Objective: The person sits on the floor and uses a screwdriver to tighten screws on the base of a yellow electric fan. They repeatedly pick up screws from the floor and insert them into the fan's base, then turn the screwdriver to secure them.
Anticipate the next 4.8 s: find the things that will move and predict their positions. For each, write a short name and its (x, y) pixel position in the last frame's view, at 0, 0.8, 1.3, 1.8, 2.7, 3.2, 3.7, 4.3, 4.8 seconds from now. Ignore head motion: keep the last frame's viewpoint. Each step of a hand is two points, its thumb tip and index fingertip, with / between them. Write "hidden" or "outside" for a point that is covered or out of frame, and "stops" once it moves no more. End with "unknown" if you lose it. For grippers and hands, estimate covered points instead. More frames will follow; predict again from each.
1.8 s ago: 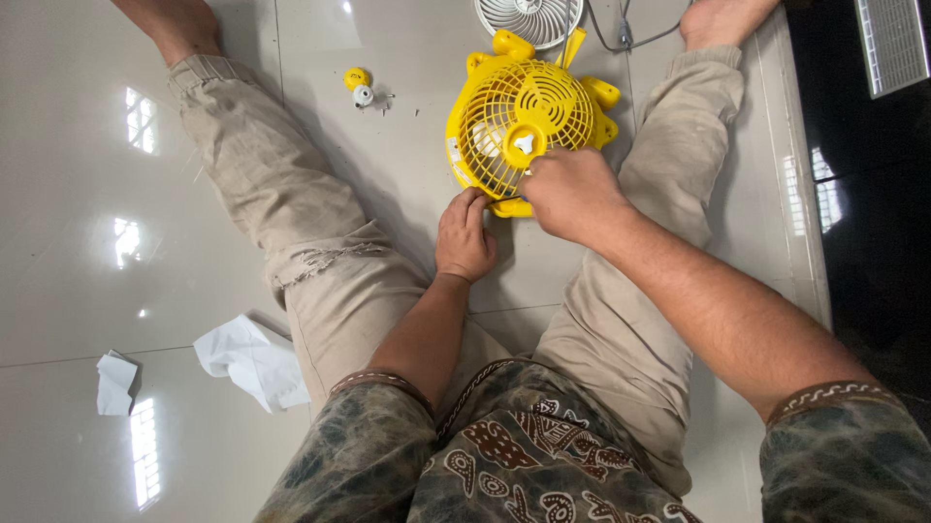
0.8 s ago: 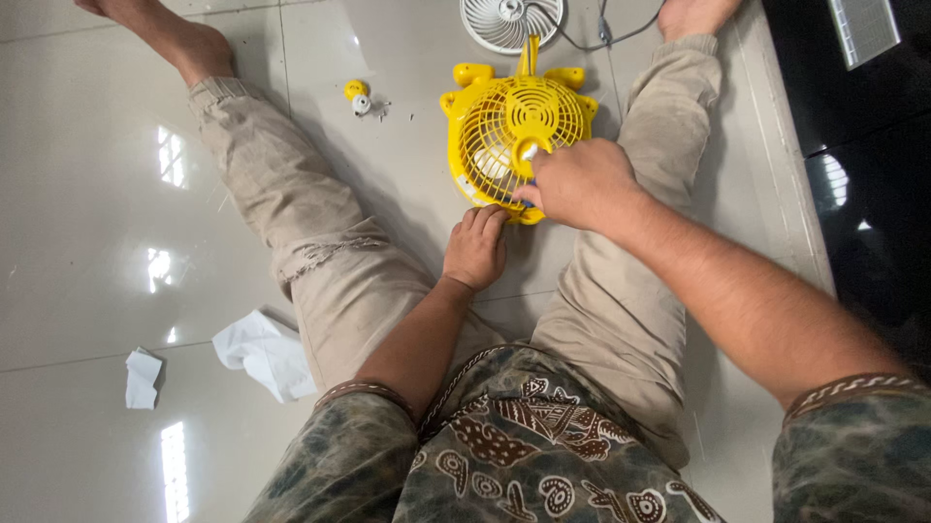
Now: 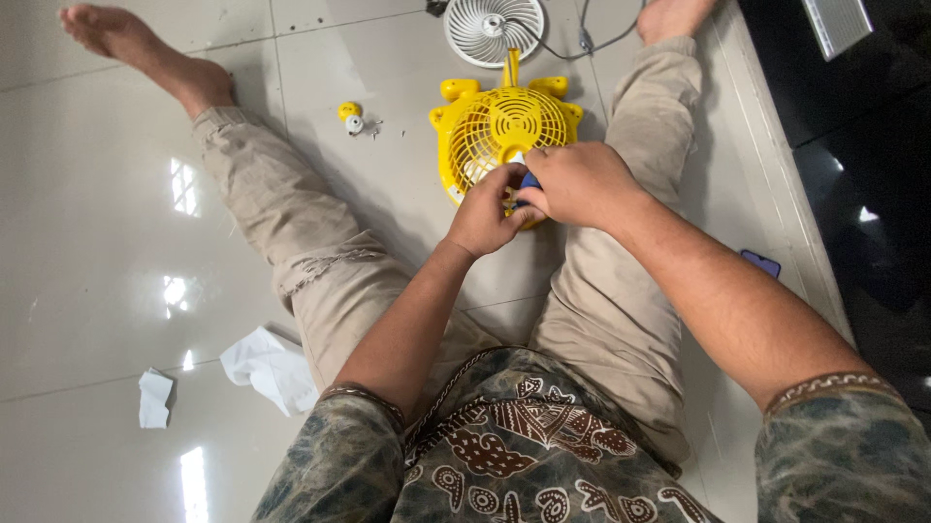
blue-handled screwdriver: (527, 183) (525, 189) (521, 199) (516, 197) (519, 203) (516, 203) (516, 198) (513, 201) (506, 201)
left hand: (532, 214)/(522, 180) (532, 213)/(527, 191) (489, 214)/(487, 242) (501, 214)/(507, 231) (501, 210)/(505, 229) (498, 211)/(513, 227) stops
right hand: (525, 200)/(543, 176) (521, 211)/(548, 188) (529, 214)/(528, 178) (525, 198)/(540, 168) (545, 210)/(544, 201) (536, 215)/(544, 201) (537, 204)/(536, 191) (538, 202)/(544, 196) (541, 202)/(537, 193)

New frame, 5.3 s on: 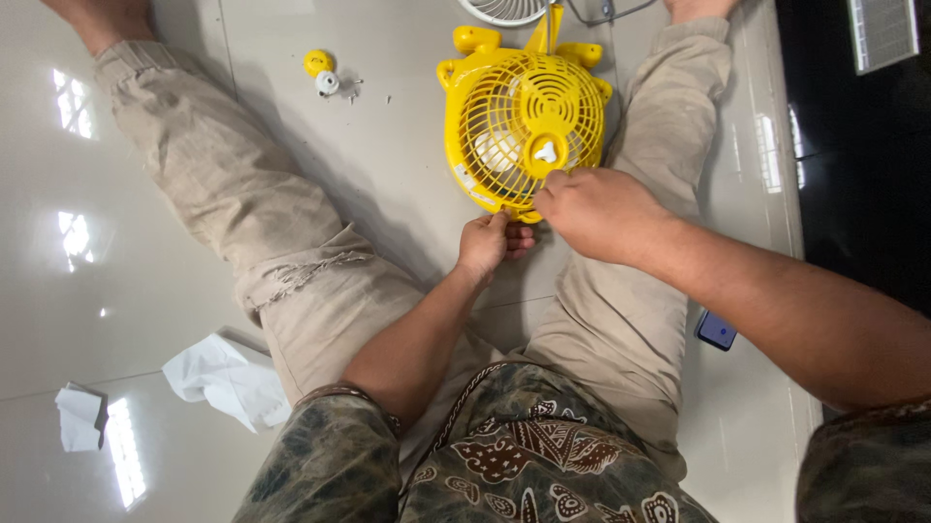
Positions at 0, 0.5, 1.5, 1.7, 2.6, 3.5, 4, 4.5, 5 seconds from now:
yellow electric fan: (524, 126) (522, 133) (543, 107) (538, 99) (479, 131) (494, 129) (486, 125) (499, 121) (488, 116)
blue-handled screwdriver: (532, 211) (546, 208) (614, 159) (601, 156) (612, 139) (725, 337) (628, 290) (592, 167) (608, 168)
left hand: (502, 210)/(520, 220) (505, 211)/(519, 227) (508, 128)/(494, 58) (531, 140)/(522, 57) (394, 128)/(397, 135) (423, 159)/(422, 145) (410, 130)/(407, 140) (452, 185)/(466, 211) (429, 157)/(428, 160)
right hand: (566, 217)/(561, 211) (577, 210)/(571, 201) (595, 177)/(590, 176) (582, 173)/(575, 173) (591, 175)/(592, 176) (705, 339)/(718, 330) (627, 291)/(640, 279) (564, 180)/(566, 177) (576, 178)/(577, 175)

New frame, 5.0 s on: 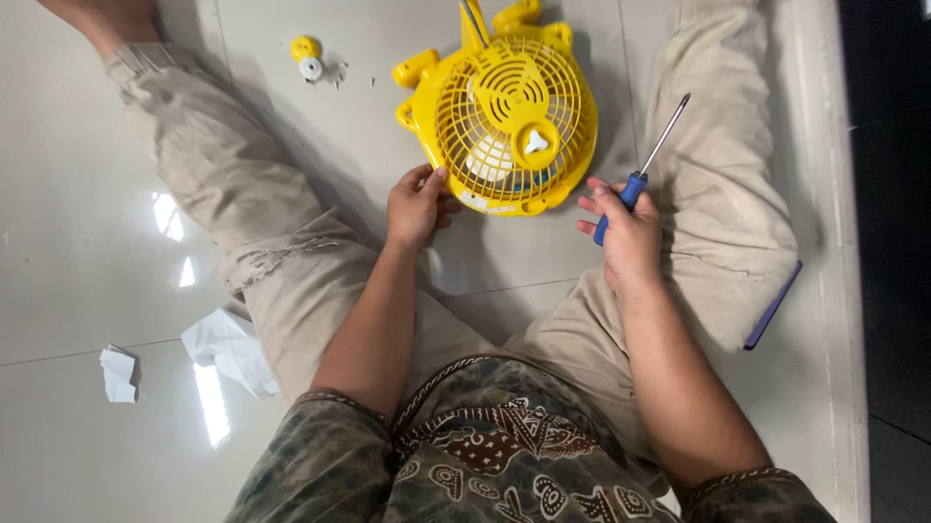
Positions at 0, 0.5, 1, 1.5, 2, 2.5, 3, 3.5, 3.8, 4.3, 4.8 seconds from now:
yellow electric fan: (505, 121) (515, 113) (518, 98) (518, 127) (507, 137) (514, 130) (484, 128) (477, 129) (505, 100) (513, 103) (518, 105)
blue-handled screwdriver: (637, 180) (625, 180) (637, 146) (485, 130) (499, 173) (533, 149) (562, 160) (532, 195) (603, 154) (558, 181) (524, 222)
left hand: (441, 170)/(443, 169) (449, 170)/(453, 166) (469, 172)/(463, 182) (412, 161)/(418, 174) (423, 160)/(415, 156) (425, 163)/(415, 132) (320, 92)/(311, 92) (329, 89)/(324, 90) (314, 94)/(313, 100) (441, 196)/(442, 197) (452, 203)/(456, 197)
right hand: (600, 192)/(602, 187) (595, 190)/(595, 181) (603, 155)/(615, 141) (492, 149)/(481, 114) (520, 178)/(484, 160) (520, 171)/(525, 149) (540, 181)/(546, 166) (514, 200)/(532, 172) (579, 156)/(598, 125) (551, 196)/(553, 190) (536, 231)/(538, 218)

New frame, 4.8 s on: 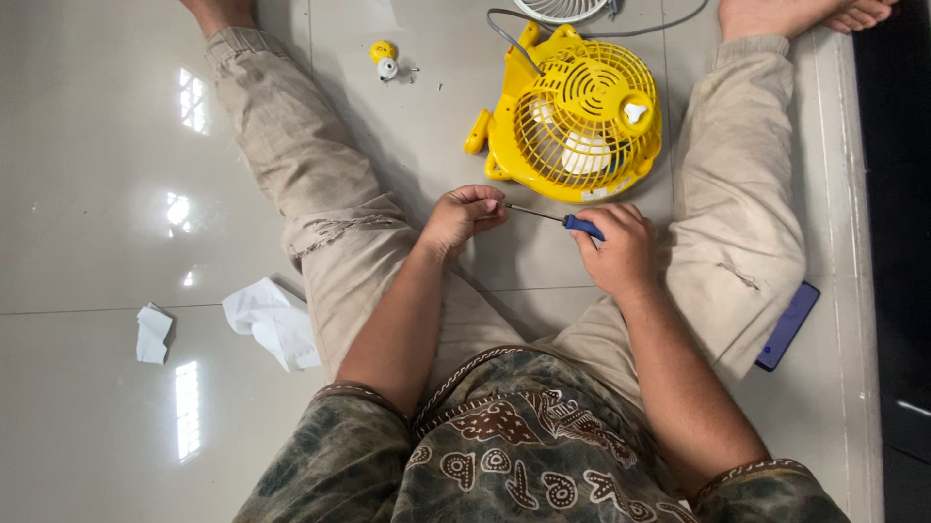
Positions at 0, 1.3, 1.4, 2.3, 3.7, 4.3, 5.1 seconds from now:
yellow electric fan: (573, 116) (573, 116) (573, 116) (581, 138) (565, 131) stops
blue-handled screwdriver: (566, 221) (563, 224) (561, 226) (652, 175) (572, 204) (544, 216) (543, 212)
left hand: (494, 201)/(498, 196) (497, 200)/(495, 179) (491, 192)/(486, 171) (521, 257)/(522, 223) (512, 227)/(515, 233) (529, 231)/(534, 233) (530, 231)/(535, 233)
right hand: (576, 231)/(580, 218) (570, 231)/(576, 217) (568, 233)/(574, 221) (629, 186)/(659, 148) (558, 219)/(563, 219) (542, 225)/(553, 226) (535, 225)/(554, 224)

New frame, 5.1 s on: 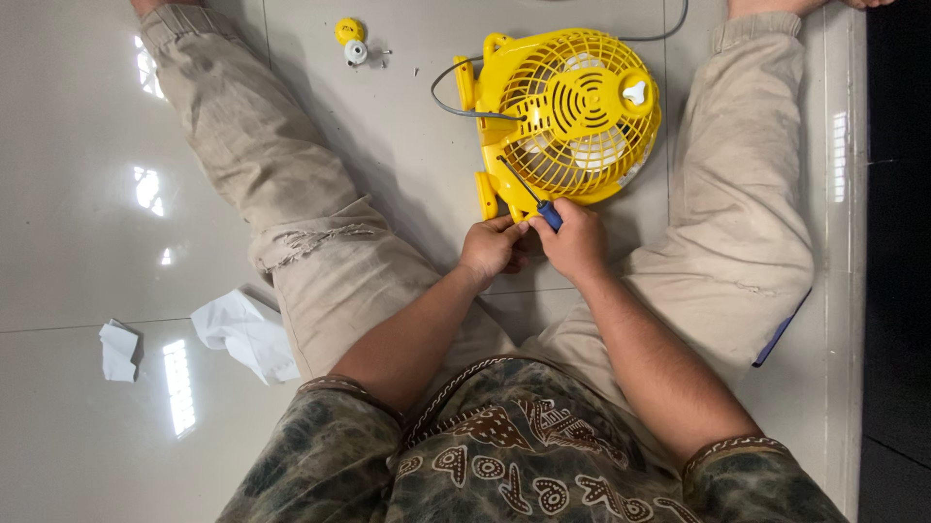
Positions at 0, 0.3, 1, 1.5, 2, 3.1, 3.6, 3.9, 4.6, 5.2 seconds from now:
yellow electric fan: (566, 122) (568, 120) (565, 118) (565, 121) (564, 120) (567, 121) (568, 121) (573, 122) (563, 141) (559, 158)
blue-handled screwdriver: (540, 203) (549, 198) (646, 187) (622, 193) (617, 192) (630, 189) (560, 199) (540, 201) (531, 184) (521, 199)
left hand: (525, 222)/(531, 223) (523, 219)/(529, 220) (509, 212)/(503, 205) (509, 213)/(506, 204) (508, 213)/(505, 202) (503, 211)/(510, 202) (502, 195)/(503, 200) (504, 185)/(506, 192) (504, 175)/(504, 181) (516, 197)/(507, 177)
right hand: (531, 217)/(551, 216) (536, 212)/(555, 209) (658, 188)/(630, 186) (619, 194)/(602, 194) (616, 193)/(604, 193) (625, 190)/(614, 186) (585, 206)/(581, 190) (572, 196)/(562, 189) (565, 180)/(556, 176) (563, 199)/(562, 193)

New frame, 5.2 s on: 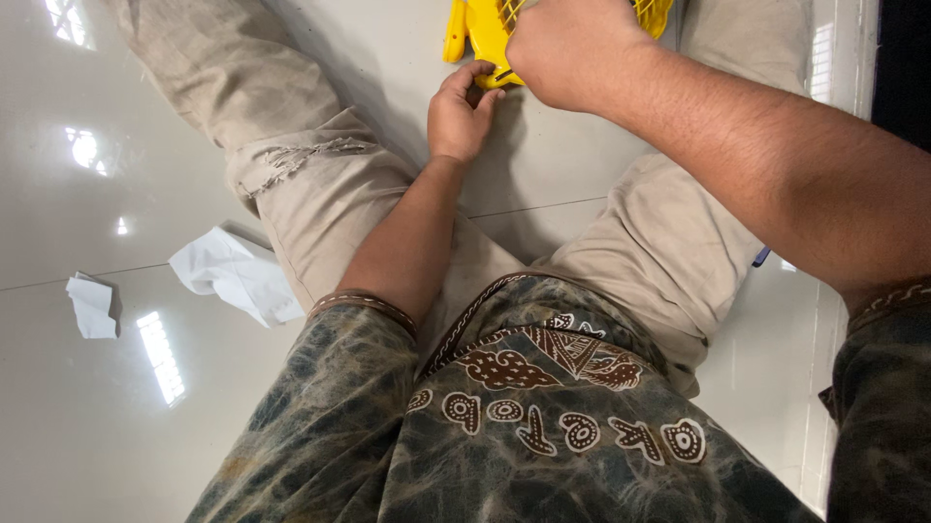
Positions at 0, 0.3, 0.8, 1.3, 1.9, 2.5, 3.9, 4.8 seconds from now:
yellow electric fan: (545, 29) (554, 20) outside outside outside outside outside outside
blue-handled screwdriver: (508, 74) (504, 78) (519, 71) (543, 69) (517, 73) (530, 49) (533, 55) (544, 62)
left hand: (500, 93)/(488, 70) (502, 87)/(496, 75) (505, 89)/(497, 75) (508, 97)/(501, 82) (504, 105)/(497, 78) (503, 93)/(501, 75) (510, 86)/(510, 72) (516, 92)/(499, 71)
right hand: (555, 67)/(553, 62) (535, 73)/(524, 58) (539, 90)/(547, 42) (530, 91)/(577, 47) (508, 95)/(496, 22) (503, 66)/(520, 27) (509, 70)/(536, 31) (533, 76)/(551, 50)

